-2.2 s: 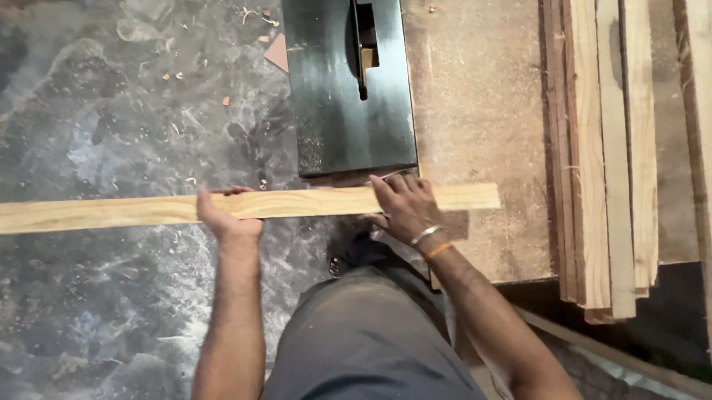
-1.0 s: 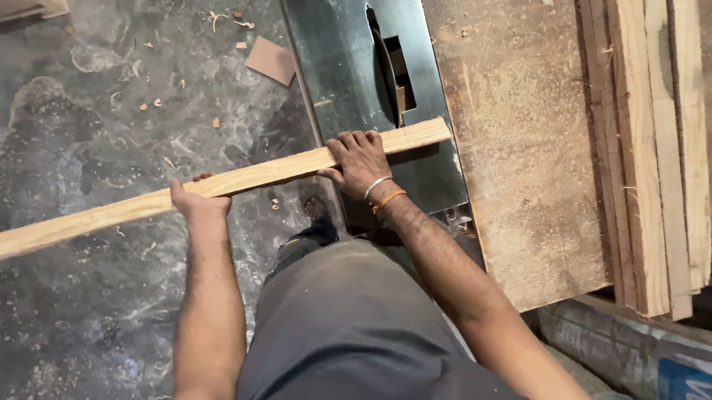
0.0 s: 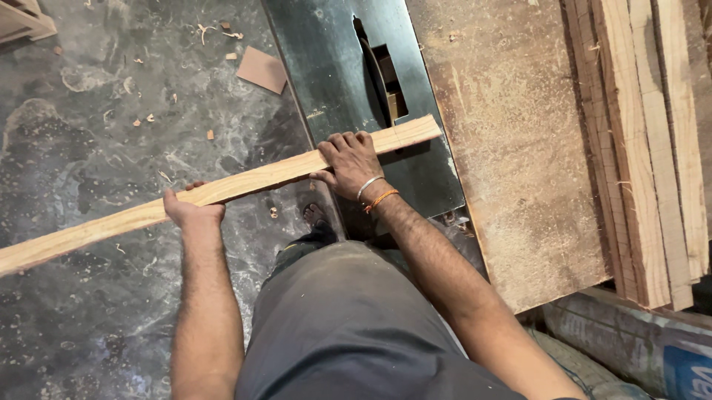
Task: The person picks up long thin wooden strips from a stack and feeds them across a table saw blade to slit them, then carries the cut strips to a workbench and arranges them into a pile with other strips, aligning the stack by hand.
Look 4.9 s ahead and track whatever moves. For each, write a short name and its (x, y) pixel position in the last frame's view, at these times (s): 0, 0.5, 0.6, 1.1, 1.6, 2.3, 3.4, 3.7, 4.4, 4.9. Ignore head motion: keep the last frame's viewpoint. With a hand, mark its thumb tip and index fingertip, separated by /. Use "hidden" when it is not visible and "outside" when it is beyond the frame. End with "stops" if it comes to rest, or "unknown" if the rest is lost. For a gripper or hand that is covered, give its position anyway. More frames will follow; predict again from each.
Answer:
long pale wooden strip: (136, 218) (128, 210) (129, 209) (124, 198) (121, 189) (121, 186) (48, 265) (51, 309) outside outside
left hand: (159, 185)/(183, 182) (154, 181)/(180, 179) (153, 181)/(179, 178) (149, 171)/(175, 171) (147, 166)/(171, 165) (145, 166)/(169, 164) (136, 208)/(155, 206) (138, 232)/(156, 232) outside outside
right hand: (311, 175)/(324, 148) (307, 170)/(320, 143) (307, 169)/(320, 142) (306, 164)/(317, 136) (304, 156)/(316, 127) (305, 154)/(315, 121) (284, 212)/(287, 175) (284, 244)/(285, 210) (145, 250)/(162, 224) outside

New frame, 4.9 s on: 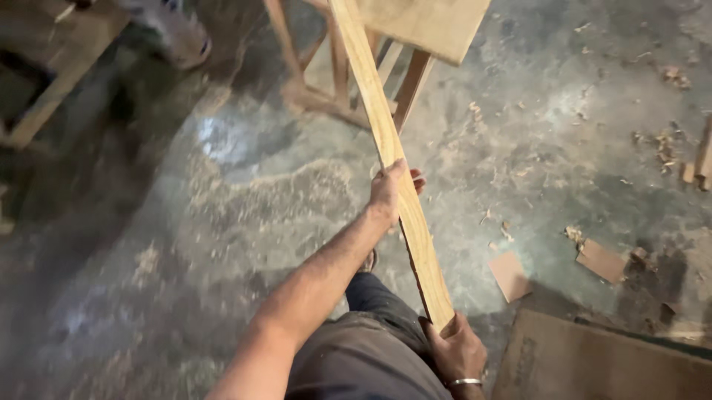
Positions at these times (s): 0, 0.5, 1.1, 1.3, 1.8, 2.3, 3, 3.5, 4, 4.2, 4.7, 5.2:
long pale wooden strip: (380, 120) outside outside outside outside hidden hidden hidden hidden hidden hidden hidden
left hand: (402, 159)/(404, 163) (419, 44)/(423, 56) outside outside (387, 191)/(388, 195) outside outside outside outside outside outside outside
right hand: (422, 320)/(446, 323) (396, 186)/(419, 198) outside/(380, 14) outside (350, 212)/(356, 216) outside outside outside outside outside outside outside

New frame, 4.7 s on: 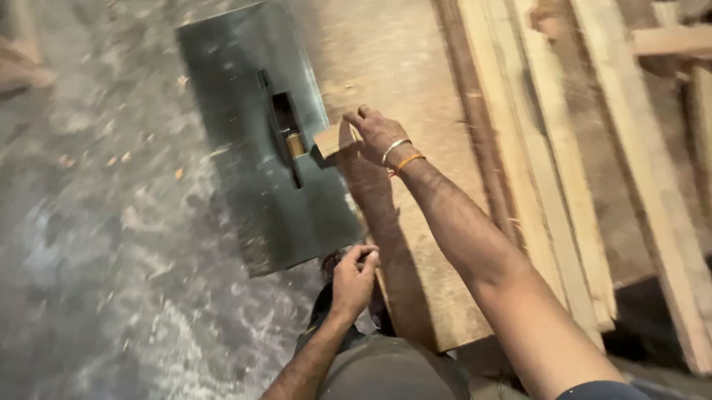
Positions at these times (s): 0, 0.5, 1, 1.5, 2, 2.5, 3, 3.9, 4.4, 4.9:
long yellowish wooden strip: (606, 78) (606, 78) outside outside outside outside outside (59, 278) (41, 258) (40, 252)
left hand: (375, 253)/(376, 250) (486, 285)/(485, 282) (554, 307)/(551, 306) (565, 314)/(560, 311) (576, 281)/(567, 279) (592, 216)/(584, 225) (617, 208)/(621, 210) (102, 241)/(129, 243) (67, 225)/(94, 225) (70, 222)/(94, 223)
right hand: (357, 145)/(344, 114) (642, 185)/(652, 188) (630, 232)/(671, 237) (622, 231)/(662, 238) (631, 266)/(685, 276) (586, 380)/(617, 383) (582, 359)/(627, 351) (272, 260)/(280, 219) (224, 229)/(239, 203) (217, 221)/(235, 190)

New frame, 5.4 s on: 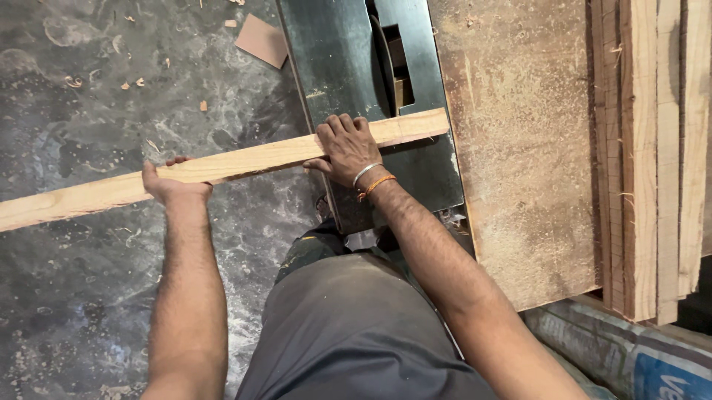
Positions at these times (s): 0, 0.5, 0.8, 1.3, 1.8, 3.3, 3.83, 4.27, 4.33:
long yellowish wooden strip: (113, 192) (111, 190) (112, 187) (107, 181) (101, 177) (182, 227) (505, 133) (574, 94) (580, 88)
left hand: (135, 158)/(162, 158) (135, 156)/(163, 155) (134, 153)/(161, 152) (130, 149)/(158, 148) (127, 145)/(155, 143) (222, 191)/(241, 198) (542, 191)/(538, 184) (552, 201)/(541, 183) (556, 207)/(547, 189)
right hand: (305, 167)/(323, 133) (304, 165)/(322, 131) (303, 162)/(322, 128) (302, 157)/(321, 122) (299, 151)/(319, 116) (413, 237)/(439, 207) (534, 339)/(558, 320) (549, 304)/(568, 295) (552, 295)/(572, 285)

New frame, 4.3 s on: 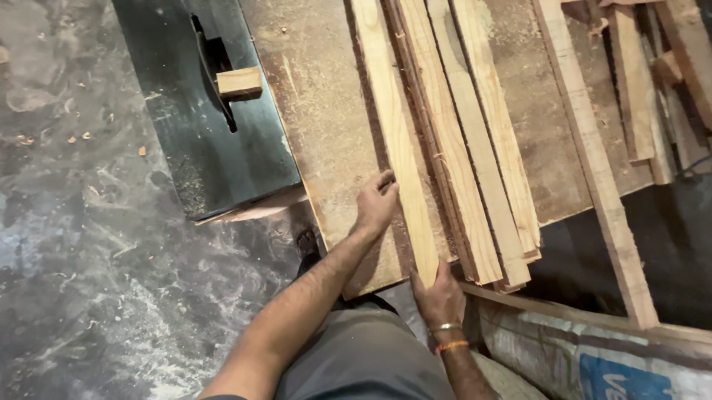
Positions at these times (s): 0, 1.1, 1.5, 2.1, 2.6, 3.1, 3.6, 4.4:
long yellowish wooden strip: (382, 72) (375, 44) stops
long saw-marked wooden strip: (562, 61) (562, 61) (562, 56) (554, 97) (533, 126) (400, 95) (59, 188) outside
left hand: (395, 182)/(391, 169) (343, 202)/(345, 202) (437, 195)/(439, 194) (559, 214)/(548, 213) (580, 192)/(581, 209) (492, 138)/(503, 146) (105, 174)/(128, 172) outside/(25, 185)
right hand: (411, 270)/(435, 260) (260, 89)/(256, 64) (561, 103)/(584, 104) (583, 232)/(611, 233) (565, 334)/(600, 333) (562, 286)/(597, 276) (295, 213)/(312, 182) (154, 172)/(172, 146)

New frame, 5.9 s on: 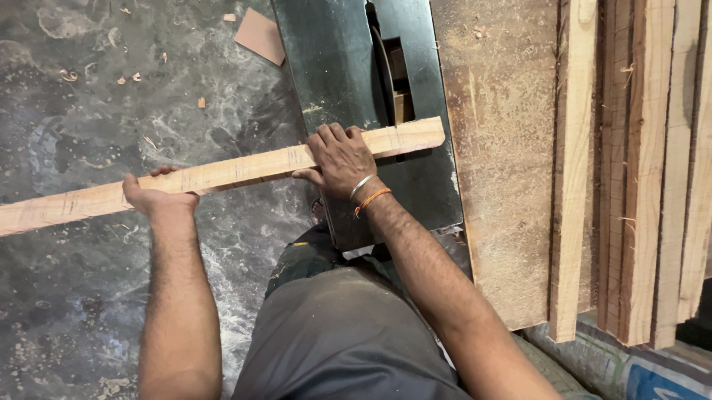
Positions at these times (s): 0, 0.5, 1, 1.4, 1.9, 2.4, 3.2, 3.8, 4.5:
long saw-marked wooden strip: (95, 201) (89, 199) (81, 191) (77, 190) (76, 179) (44, 237) (482, 100) (624, 0) (581, 32)
left hand: (119, 173)/(149, 171) (113, 168)/(145, 170) (112, 165)/(144, 163) (108, 162)/(136, 159) (99, 146)/(132, 145) (80, 202)/(113, 196) (503, 146)/(511, 148) (602, 123)/(572, 84) (577, 208)/(567, 171)
right hand: (293, 176)/(313, 142) (293, 175)/(313, 140) (290, 166)/(314, 135) (287, 160)/(312, 127) (285, 146)/(309, 115) (302, 205)/(312, 170) (533, 321)/(566, 296) (538, 252)/(585, 230) (458, 105)/(459, 65)

